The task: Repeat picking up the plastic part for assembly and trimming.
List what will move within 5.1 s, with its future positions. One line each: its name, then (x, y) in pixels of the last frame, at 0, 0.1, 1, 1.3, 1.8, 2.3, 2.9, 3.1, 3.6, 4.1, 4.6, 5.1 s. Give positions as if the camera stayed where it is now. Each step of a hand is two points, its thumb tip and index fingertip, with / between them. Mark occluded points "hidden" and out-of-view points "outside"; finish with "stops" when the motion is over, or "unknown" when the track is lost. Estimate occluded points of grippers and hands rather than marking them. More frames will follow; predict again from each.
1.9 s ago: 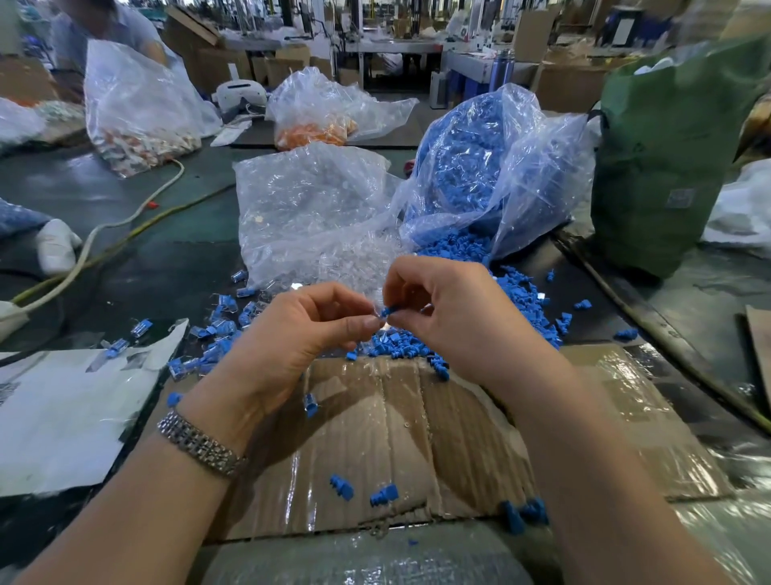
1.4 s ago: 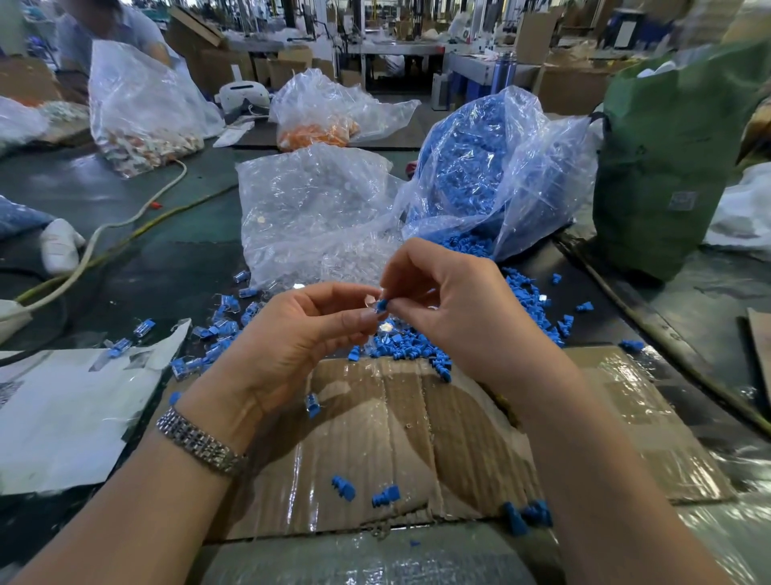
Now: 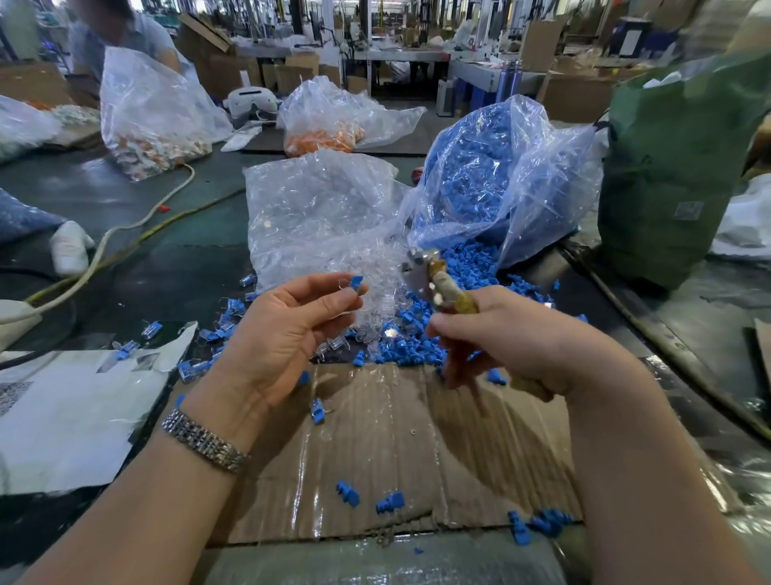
yellow-handled cutting pliers: (458, 311) (433, 323) (416, 328) (449, 305) (459, 329) (473, 362) (482, 380) (482, 380) (482, 380) (468, 354) (462, 302) (413, 330)
small clear plastic housing: (349, 288) (344, 283) (357, 296) (302, 294) hidden hidden hidden hidden hidden hidden hidden hidden
small blue plastic plug: hidden hidden hidden hidden hidden hidden hidden (399, 291) (385, 305) (379, 302) (354, 281) (360, 286)
small clear plastic housing: hidden hidden hidden hidden hidden hidden (371, 309) (384, 312) (378, 311) (368, 305) (346, 286) (357, 294)
left hand: (346, 299)/(354, 280) (343, 297)/(351, 277) (354, 300)/(359, 280) (309, 297)/(317, 289) (351, 338)/(344, 332) (357, 322)/(354, 315) (370, 323)/(383, 307) (373, 322)/(386, 306) (375, 318)/(385, 304) (369, 317)/(380, 302) (345, 296)/(354, 280) (353, 300)/(361, 281)
right hand: (432, 324)/(443, 343) (409, 339)/(415, 361) (382, 327)/(398, 370) (419, 312)/(460, 334) (443, 342)/(483, 329) (442, 344)/(473, 323) (422, 322)/(421, 325) (411, 289)/(410, 294) (393, 305)/(394, 308) (448, 353)/(491, 340) (450, 313)/(468, 334) (386, 339)/(394, 363)

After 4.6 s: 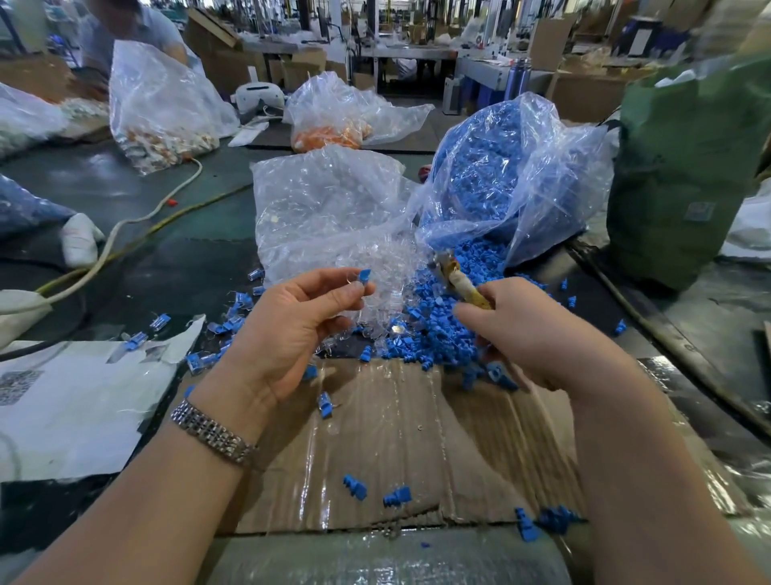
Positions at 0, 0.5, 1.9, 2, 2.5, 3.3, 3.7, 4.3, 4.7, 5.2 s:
yellow-handled cutting pliers: (472, 299) (424, 326) (459, 332) (456, 332) (467, 347) (487, 373) (479, 362) (468, 347) (458, 300) (414, 317)
small blue plastic plug: hidden hidden hidden hidden hidden (405, 298) (390, 307) (384, 297) (360, 273) (361, 273)
small clear plastic housing: hidden hidden hidden hidden (381, 328) (386, 307) (384, 312) (374, 300) (353, 279) (358, 281)
left hand: (355, 291)/(363, 276) (363, 295)/(371, 277) (399, 345)/(396, 339) (396, 349)/(394, 345) (380, 337)/(383, 318) (377, 310)/(394, 308) (380, 314)/(396, 305) (373, 313)/(383, 300) (349, 288)/(358, 272) (355, 289)/(363, 270)
right hand: (458, 310)/(477, 331) (395, 335)/(402, 359) (438, 348)/(476, 332) (436, 350)/(475, 332) (425, 357)/(415, 349) (412, 297)/(401, 290) (398, 306)/(396, 305) (459, 366)/(487, 351) (435, 323)/(439, 336) (397, 337)/(393, 354)

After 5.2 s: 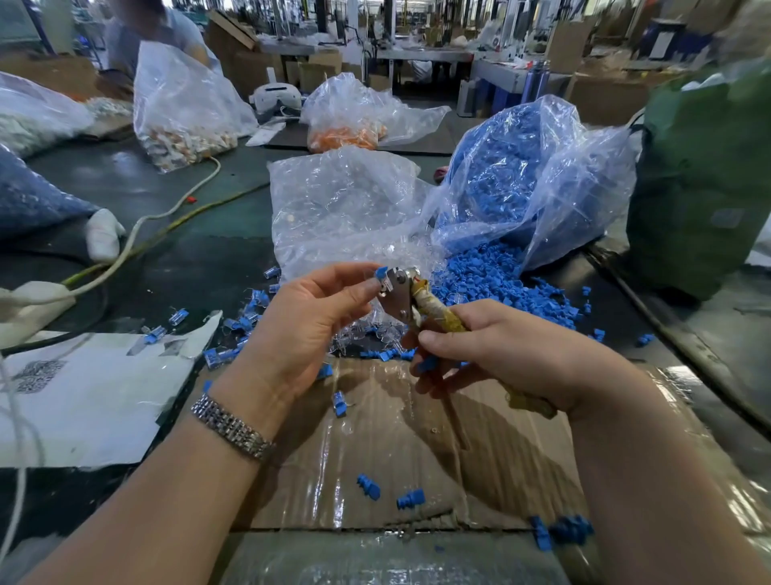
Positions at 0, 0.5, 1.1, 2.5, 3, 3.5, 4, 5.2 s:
yellow-handled cutting pliers: (436, 320) (434, 320) (467, 311) hidden hidden hidden hidden (525, 414)
small clear plastic housing: (377, 282) (382, 289) (329, 296) hidden hidden hidden hidden hidden
small blue plastic plug: hidden hidden hidden hidden hidden hidden (414, 324) (407, 298)
small clear plastic housing: hidden hidden hidden hidden hidden hidden (378, 320) (400, 302)
left hand: (374, 289)/(382, 271) (379, 293)/(384, 274) (324, 302)/(326, 298) (399, 342)/(403, 345) (396, 343)/(394, 337) (389, 349)/(393, 337) (379, 317)/(386, 314) (396, 305)/(414, 298)
right hand: (415, 339)/(410, 356) (406, 325)/(421, 363) (481, 332)/(452, 335) (423, 356)/(418, 345) (433, 352)/(430, 351) (439, 351)/(431, 346) (427, 323)/(417, 315) (414, 298)/(413, 297)

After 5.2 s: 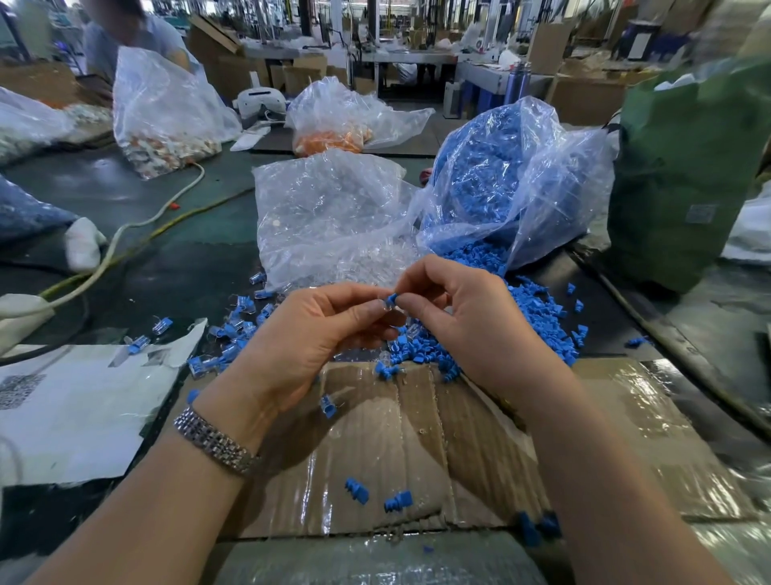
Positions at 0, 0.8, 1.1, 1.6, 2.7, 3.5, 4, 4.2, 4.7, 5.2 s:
yellow-handled cutting pliers: (508, 411) (467, 351) (463, 333) (430, 318) (456, 298) (452, 328) (535, 363) (535, 363) (535, 363) hidden
small blue plastic plug: (390, 300) (386, 294) (379, 290) (369, 273) (307, 272) hidden hidden hidden hidden hidden
small clear plastic housing: (383, 304) (376, 297) (371, 294) (360, 279) (302, 278) hidden hidden hidden hidden hidden
small blue plastic plug: hidden hidden hidden hidden hidden hidden hidden hidden (401, 289) (383, 310)
small clear plastic housing: hidden hidden hidden hidden hidden hidden (356, 316) (360, 305) (370, 303) (376, 307)
left hand: (379, 307)/(397, 299) (369, 299)/(387, 293) (363, 296)/(380, 289) (356, 285)/(370, 273) (308, 278)/(311, 266) (347, 334)/(347, 338) (349, 308)/(357, 308) (355, 305)/(367, 299) (368, 322)/(387, 306) (373, 328)/(389, 312)
right hand: (398, 299)/(396, 299) (447, 370)/(485, 335) (458, 352)/(481, 349) (408, 334)/(412, 361) (421, 298)/(452, 329) (430, 341)/(473, 328) (390, 374)/(386, 357) (397, 367)/(392, 363) (410, 286)/(399, 280) (393, 306)/(391, 306)

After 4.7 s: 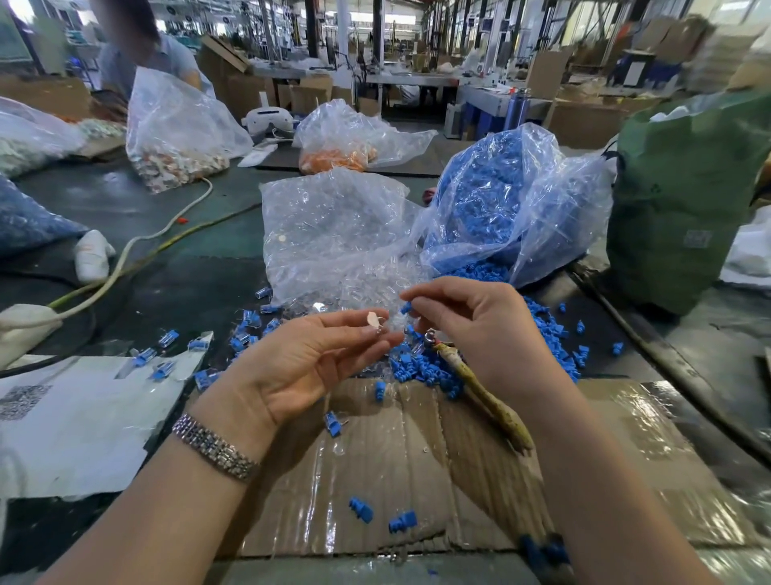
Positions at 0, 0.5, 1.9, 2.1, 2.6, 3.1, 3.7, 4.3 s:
yellow-handled cutting pliers: (479, 392) hidden (422, 343) (421, 343) (417, 346) (462, 329) (463, 356) (551, 389)
small blue plastic plug: (406, 308) (389, 328) (366, 293) (373, 300) (376, 311) hidden hidden hidden
small clear plastic housing: (376, 321) (382, 324) (357, 298) (368, 308) (373, 319) hidden hidden hidden
left hand: (374, 339)/(392, 324) (379, 346)/(394, 330) (361, 308)/(371, 291) (368, 314)/(375, 297) (372, 320)/(378, 303) (272, 302)/(281, 305) (378, 354)/(372, 357) (369, 322)/(375, 322)
right hand: (415, 305)/(404, 299) (398, 324)/(396, 324) (401, 363)/(408, 379) (396, 356)/(406, 379) (390, 350)/(412, 389) (444, 340)/(485, 355) (439, 362)/(482, 346) (398, 362)/(397, 357)

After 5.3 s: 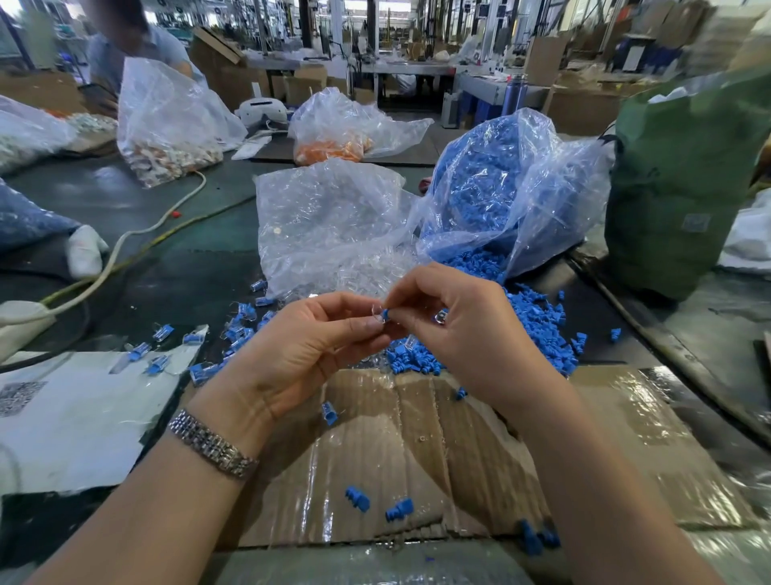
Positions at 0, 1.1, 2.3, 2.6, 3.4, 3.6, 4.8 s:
yellow-handled cutting pliers: hidden (426, 325) (465, 311) (463, 329) (551, 377) stops
small blue plastic plug: (385, 315) (359, 278) hidden hidden hidden hidden hidden
small clear plastic housing: (377, 312) (350, 283) hidden hidden hidden hidden hidden
small clear plastic housing: hidden hidden hidden hidden hidden (370, 325) (380, 304)
left hand: (377, 331)/(387, 313) (350, 296)/(357, 276) (270, 298)/(277, 299) (373, 342)/(374, 331) (367, 329)/(367, 326) (369, 329)/(368, 318) (380, 324)/(385, 308)
right hand: (390, 315)/(388, 309) (402, 340)/(401, 367) (444, 318)/(482, 335) (446, 341)/(483, 335) (408, 360)/(405, 351) (411, 348)/(415, 346) (396, 291)/(400, 300)

